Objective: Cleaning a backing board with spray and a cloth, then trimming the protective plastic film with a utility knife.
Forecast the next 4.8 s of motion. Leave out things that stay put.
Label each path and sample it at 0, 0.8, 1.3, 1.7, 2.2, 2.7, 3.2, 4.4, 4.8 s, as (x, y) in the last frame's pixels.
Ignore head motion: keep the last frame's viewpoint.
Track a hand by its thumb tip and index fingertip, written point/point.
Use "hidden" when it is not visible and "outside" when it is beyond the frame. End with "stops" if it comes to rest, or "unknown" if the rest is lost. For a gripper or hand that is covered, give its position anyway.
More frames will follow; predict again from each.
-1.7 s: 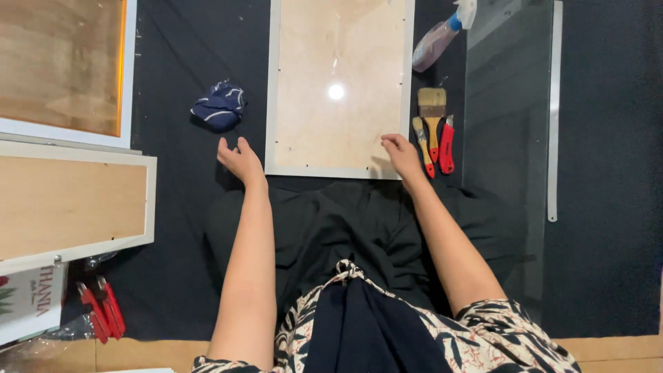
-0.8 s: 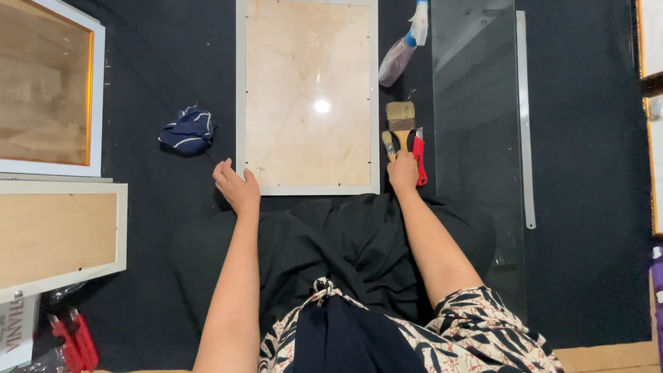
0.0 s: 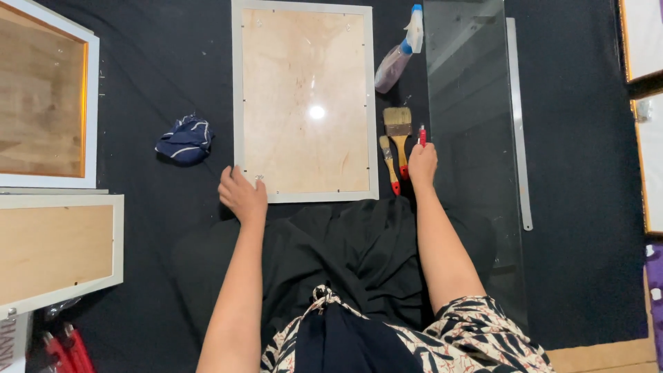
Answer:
red utility knife: (422, 141) (402, 155) (439, 34) (441, 4) (445, 16) (379, 133) (375, 96) (362, 27) (359, 25)
spray bottle with blue and white nozzle: (397, 59) (397, 59) (394, 55) (408, 38) (411, 47) stops
left hand: (259, 184)/(237, 167) (316, 195)/(318, 206) (315, 193)/(316, 204) (312, 193)/(313, 203) (313, 195)/(313, 205) (310, 172)/(301, 162) (321, 174)/(307, 154) stops
right hand: (419, 145)/(421, 147) (399, 141)/(395, 144) (407, 37)/(439, 24) (423, 10)/(433, 8) (433, 9)/(450, 15) (379, 121)/(373, 132) (372, 94)/(375, 91) (360, 31)/(365, 25) (358, 31)/(363, 25)

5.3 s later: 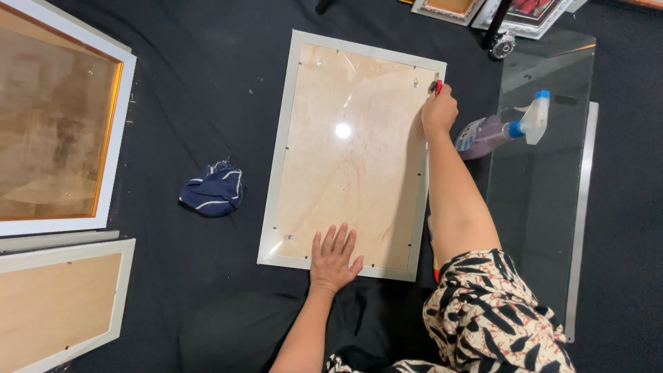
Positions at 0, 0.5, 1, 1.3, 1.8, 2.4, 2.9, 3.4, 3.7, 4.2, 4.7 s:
red utility knife: (438, 88) (436, 104) (435, 111) (436, 118) (438, 122) (435, 121) (436, 124) (435, 123) (436, 122) (435, 138) (435, 152)
right hand: (434, 94)/(441, 89) (433, 109)/(439, 105) (433, 117)/(438, 113) (432, 123)/(440, 118) (433, 126)/(441, 118) (432, 125)/(441, 117) (432, 129)/(441, 120) (431, 130)/(441, 122) (434, 129)/(441, 123) (432, 145)/(438, 139) (432, 159)/(438, 151)

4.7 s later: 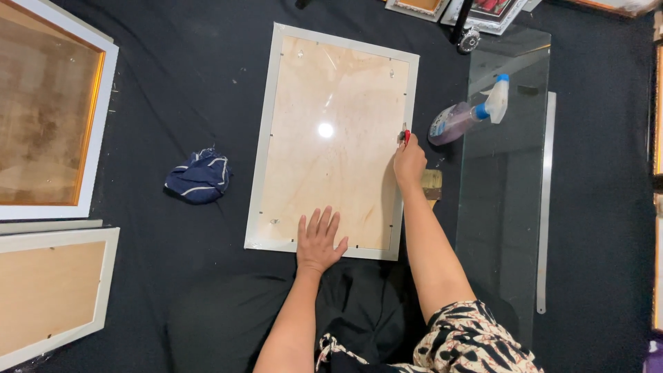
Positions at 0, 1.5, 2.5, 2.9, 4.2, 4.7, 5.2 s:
red utility knife: (406, 138) (404, 163) (406, 169) (406, 168) (403, 197) (404, 213) (401, 221)
left hand: (346, 236)/(338, 212) (348, 226)/(339, 203) (353, 238)/(342, 196) (354, 237)/(342, 195) (354, 236)/(343, 196) (347, 252)/(340, 225) (348, 263)/(342, 233)
right hand: (403, 144)/(409, 137) (400, 169)/(407, 160) (401, 174)/(408, 163) (401, 175)/(409, 164) (400, 203)/(406, 193) (399, 221)/(405, 210) (398, 228)/(403, 218)

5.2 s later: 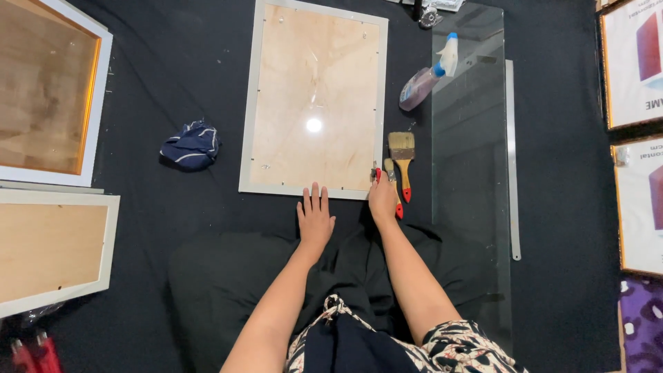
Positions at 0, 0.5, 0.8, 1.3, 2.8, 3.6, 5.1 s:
red utility knife: (377, 176) (378, 182) (378, 185) (378, 185) (366, 190) (267, 191) (268, 190)
left hand: (332, 217)/(324, 187) (333, 217)/(325, 186) (334, 217)/(325, 186) (334, 217)/(326, 186) (309, 199)/(298, 186) (248, 194)/(239, 190) (246, 194)/(238, 192)
right hand: (374, 182)/(379, 174) (376, 188)/(381, 180) (376, 191)/(382, 182) (375, 191)/(381, 182) (365, 198)/(367, 190) (272, 194)/(268, 184) (274, 193)/(266, 184)

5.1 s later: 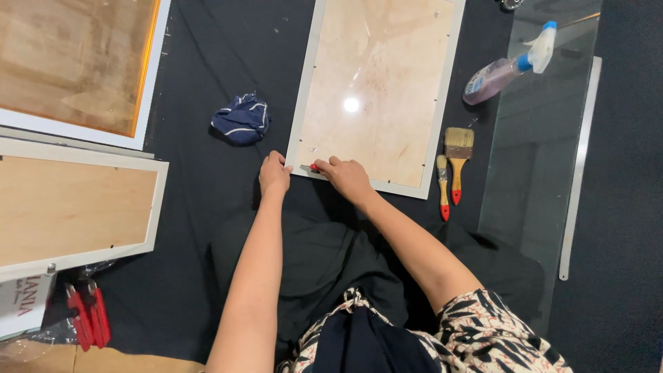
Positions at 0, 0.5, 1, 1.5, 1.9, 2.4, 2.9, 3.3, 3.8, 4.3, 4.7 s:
red utility knife: (316, 168) (329, 172) (334, 173) (342, 176) (347, 176) (346, 176) (347, 177) (367, 180) (388, 184) (402, 187) (405, 187)
left hand: (291, 168)/(283, 164) (291, 168)/(283, 165) (290, 169)/(283, 166) (290, 169)/(282, 166) (290, 169)/(281, 166) (290, 169)/(282, 166) (290, 169)/(281, 166) (289, 168)/(281, 166) (288, 168)/(281, 166) (286, 163)/(284, 156) (370, 217)/(378, 183)
right hand: (322, 171)/(314, 161) (335, 174)/(328, 165) (341, 177)/(335, 168) (351, 179)/(343, 170) (354, 181)/(348, 172) (352, 180)/(346, 171) (354, 179)/(347, 171) (374, 182)/(367, 174) (396, 186)/(388, 177) (410, 190)/(402, 181) (410, 193)/(404, 183)

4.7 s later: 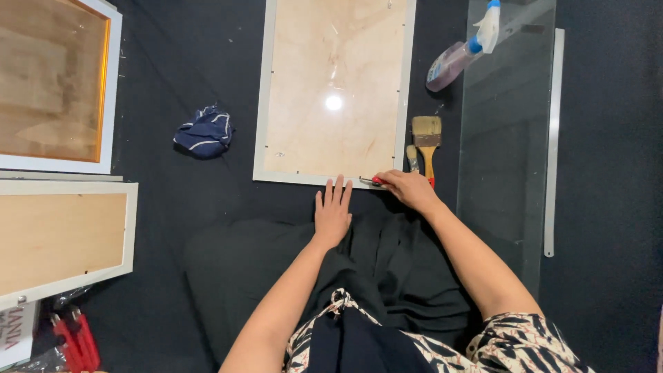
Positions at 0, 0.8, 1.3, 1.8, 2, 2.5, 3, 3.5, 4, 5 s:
red utility knife: (378, 181) (381, 182) (380, 181) (379, 181) (379, 181) (405, 183) (409, 182) (396, 175) (385, 181) (397, 159)
left hand: (347, 215)/(350, 180) (350, 215)/(348, 179) (350, 215)/(348, 179) (349, 214)/(347, 179) (350, 214)/(348, 179) (350, 214)/(348, 178) (350, 213)/(348, 178) (357, 204)/(345, 171) (362, 196)/(360, 162) (329, 163)/(312, 140)
right hand: (384, 186)/(377, 177) (387, 184)/(378, 175) (387, 184)/(379, 175) (385, 184)/(377, 175) (385, 183)/(377, 175) (415, 182)/(403, 173) (417, 184)/(407, 175) (395, 183)/(390, 167) (390, 186)/(379, 165) (395, 164)/(402, 144)

